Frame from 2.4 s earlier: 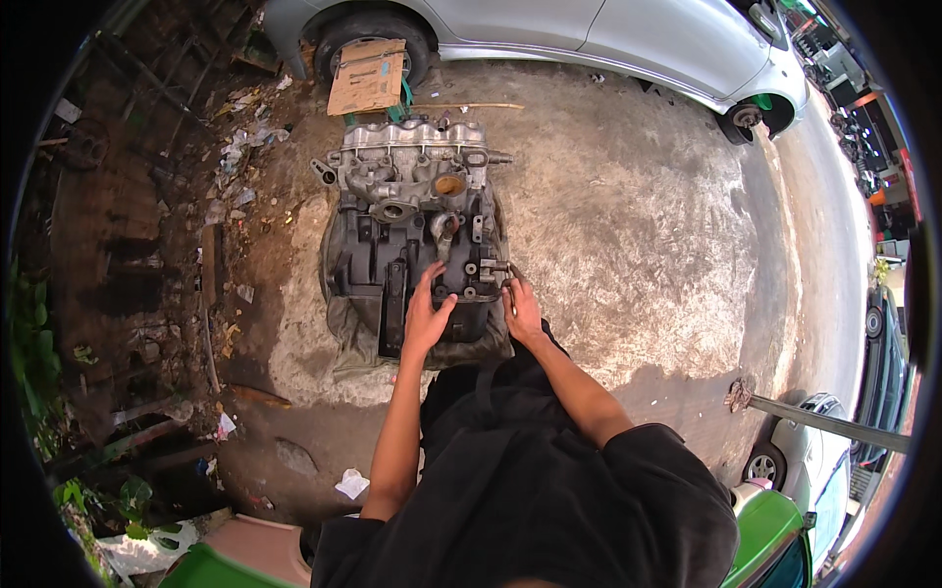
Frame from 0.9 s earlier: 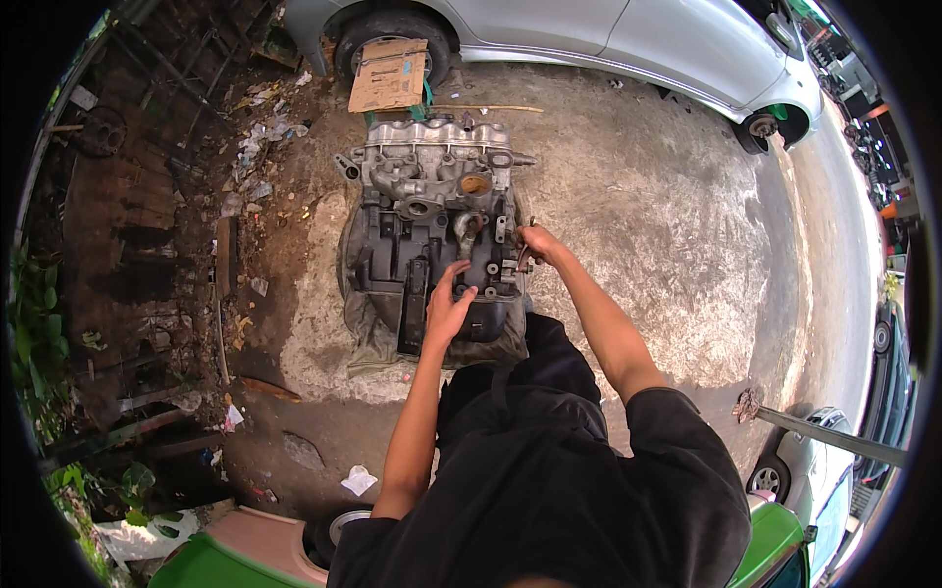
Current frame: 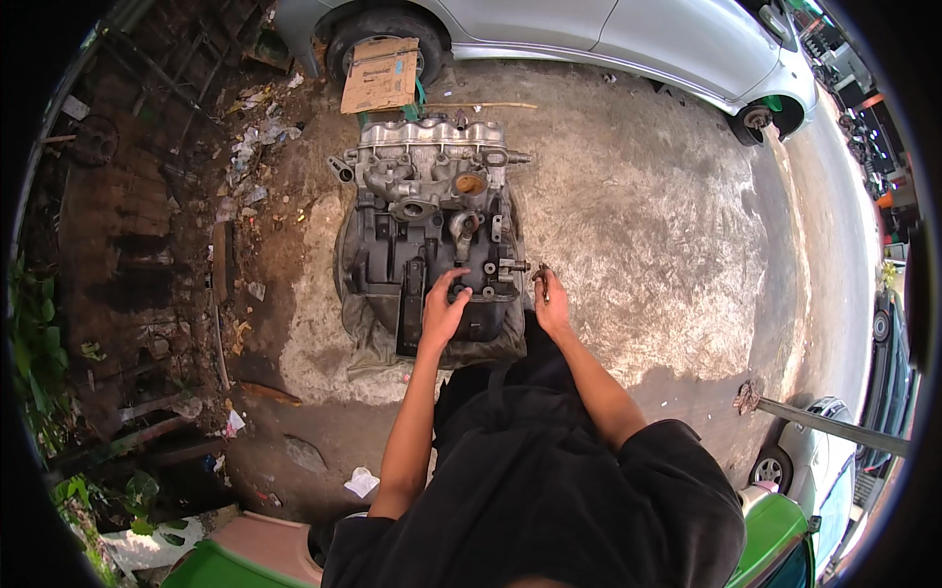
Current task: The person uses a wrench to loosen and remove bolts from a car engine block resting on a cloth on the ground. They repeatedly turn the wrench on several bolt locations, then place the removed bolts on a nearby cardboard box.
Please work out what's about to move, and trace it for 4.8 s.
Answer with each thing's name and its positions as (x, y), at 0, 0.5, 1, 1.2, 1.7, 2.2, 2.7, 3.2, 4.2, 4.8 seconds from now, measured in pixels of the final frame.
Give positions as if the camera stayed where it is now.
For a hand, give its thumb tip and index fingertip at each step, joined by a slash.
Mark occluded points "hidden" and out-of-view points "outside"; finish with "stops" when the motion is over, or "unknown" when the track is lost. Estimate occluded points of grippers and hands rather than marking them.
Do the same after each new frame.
metal wrench: (545, 281) (539, 254) (529, 242) (528, 240) (529, 243) (525, 243) (537, 272) (537, 254) (525, 242) (525, 246)
right hand: (536, 281)/(535, 277) (532, 245)/(529, 258) (519, 233)/(521, 248) (517, 234)/(520, 249) (519, 233)/(520, 246) (511, 234)/(518, 245) (525, 283)/(528, 275) (533, 234)/(527, 259) (513, 217)/(515, 244) (520, 233)/(526, 244)

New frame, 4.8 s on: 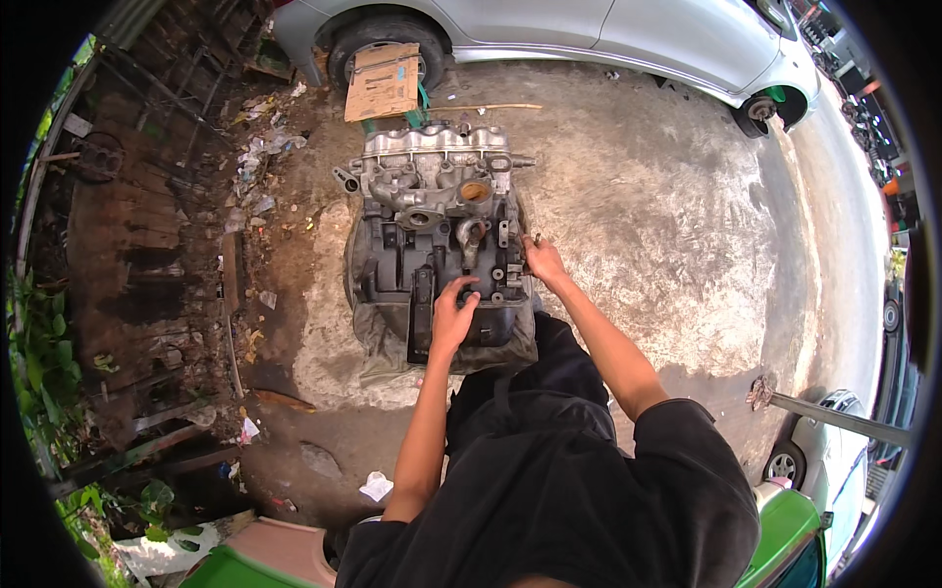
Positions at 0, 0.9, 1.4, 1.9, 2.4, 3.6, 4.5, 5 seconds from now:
metal wrench: (533, 250) (550, 272) (539, 249) (538, 253) (550, 278) (548, 253) (536, 250) (539, 248)
right hand: (527, 237)/(534, 247) (543, 259)/(535, 275) (530, 239)/(529, 254) (527, 242)/(527, 257) (541, 284)/(543, 278) (540, 249)/(531, 260) (527, 247)/(525, 257) (531, 242)/(531, 250)

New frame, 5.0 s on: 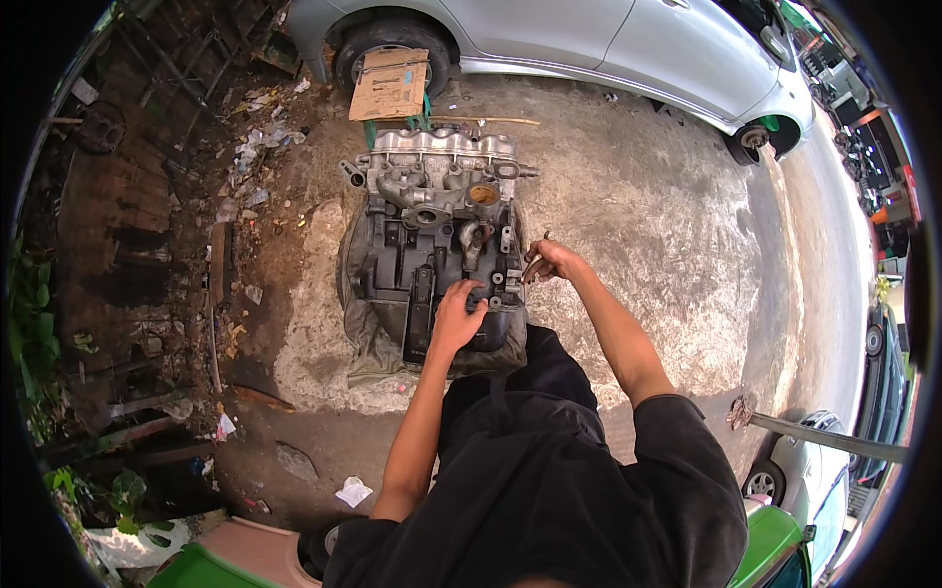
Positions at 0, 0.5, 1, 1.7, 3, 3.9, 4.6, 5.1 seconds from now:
metal wrench: (536, 257) (529, 252) (540, 301) (550, 270) (530, 256) (539, 255) (530, 254) (530, 267)
right hand: (528, 251)/(527, 259) (517, 247)/(516, 255) (532, 302)/(535, 293) (546, 251)/(541, 270) (519, 244)/(521, 255) (531, 240)/(532, 254) (521, 242)/(523, 257) (521, 257)/(534, 264)

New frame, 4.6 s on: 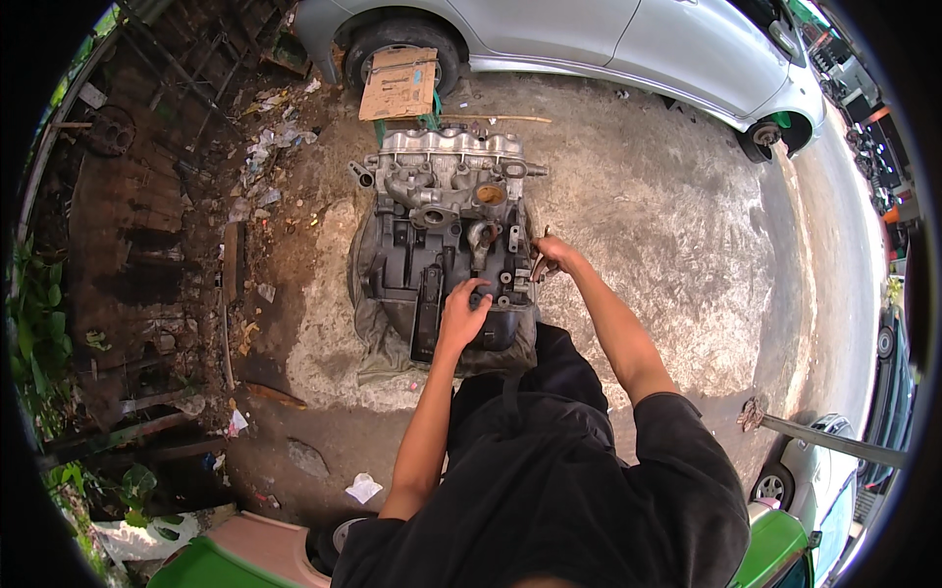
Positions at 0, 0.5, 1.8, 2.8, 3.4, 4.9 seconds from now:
metal wrench: (540, 253) (540, 266) (550, 257) (533, 255) (545, 289) (546, 258)
right hand: (531, 241)/(533, 256) (531, 256)/(544, 263) (544, 237)/(542, 263) (524, 233)/(529, 251) (537, 300)/(539, 292) (542, 243)/(534, 261)

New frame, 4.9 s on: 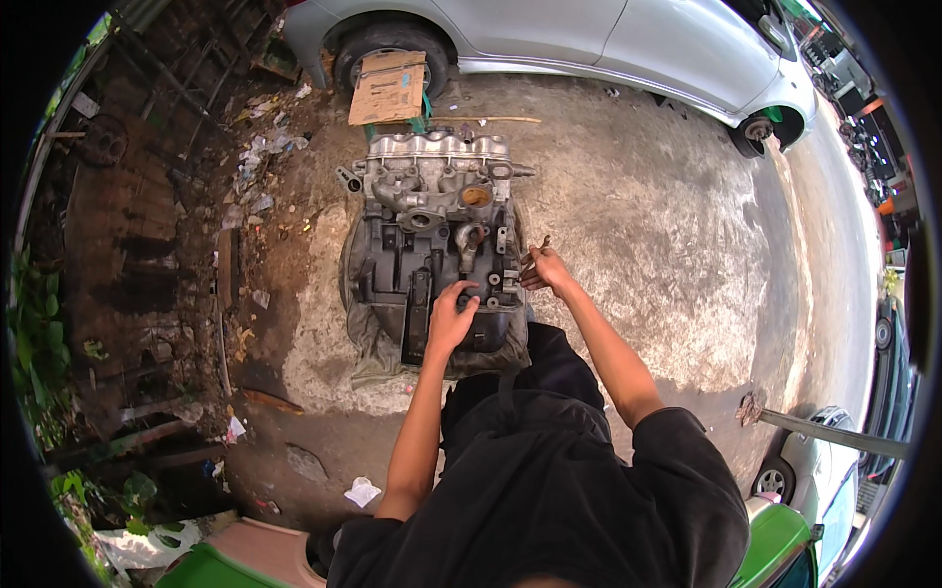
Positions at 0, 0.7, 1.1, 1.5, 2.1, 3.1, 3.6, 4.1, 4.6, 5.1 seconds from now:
metal wrench: (536, 259) (527, 252) (527, 252) (531, 262) (554, 291) (532, 254) (526, 252) (525, 295) (547, 293) (539, 263)
right hand: (531, 244)/(524, 262) (522, 240)/(525, 249) (519, 239)/(525, 248) (522, 260)/(524, 264) (549, 289)/(547, 294) (524, 243)/(525, 259) (518, 243)/(522, 253) (520, 307)/(524, 299) (539, 280)/(537, 287) (528, 247)/(528, 273)

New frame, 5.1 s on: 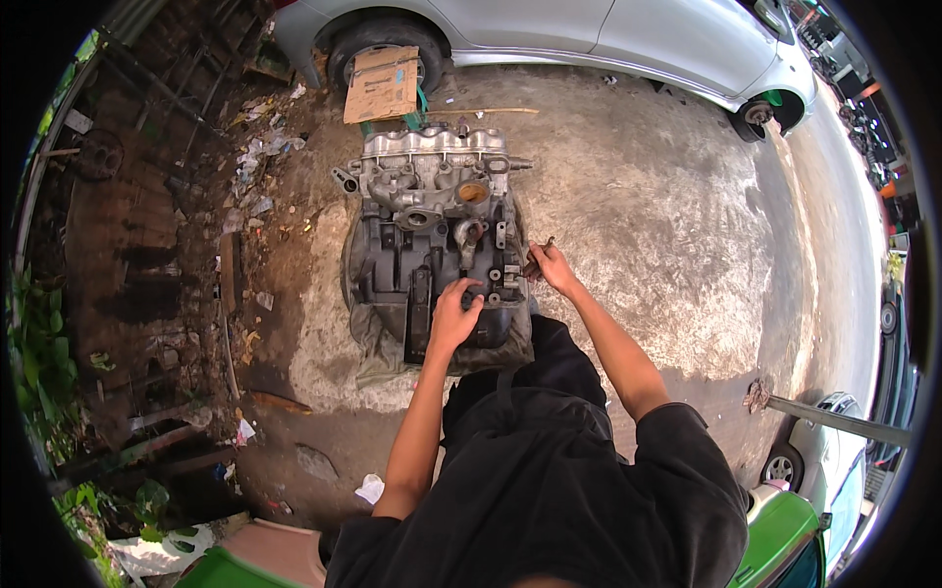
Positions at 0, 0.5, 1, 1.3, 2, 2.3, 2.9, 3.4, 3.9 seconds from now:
metal wrench: (540, 256) (528, 247) (525, 247) (529, 280) (545, 287) (541, 260) (535, 247) stops
left hand: (479, 297)/(476, 283) (478, 297)/(476, 283) (477, 296)/(477, 283) (480, 299)/(479, 283) (472, 339)/(477, 297) (457, 339)/(478, 294) stops
right hand: (528, 241)/(530, 267) (513, 229)/(523, 249) (515, 230)/(523, 250) (514, 282)/(518, 279) (537, 272)/(529, 279) (532, 251)/(530, 268) (525, 238)/(531, 255) (518, 232)/(531, 255) (520, 228)/(524, 250)

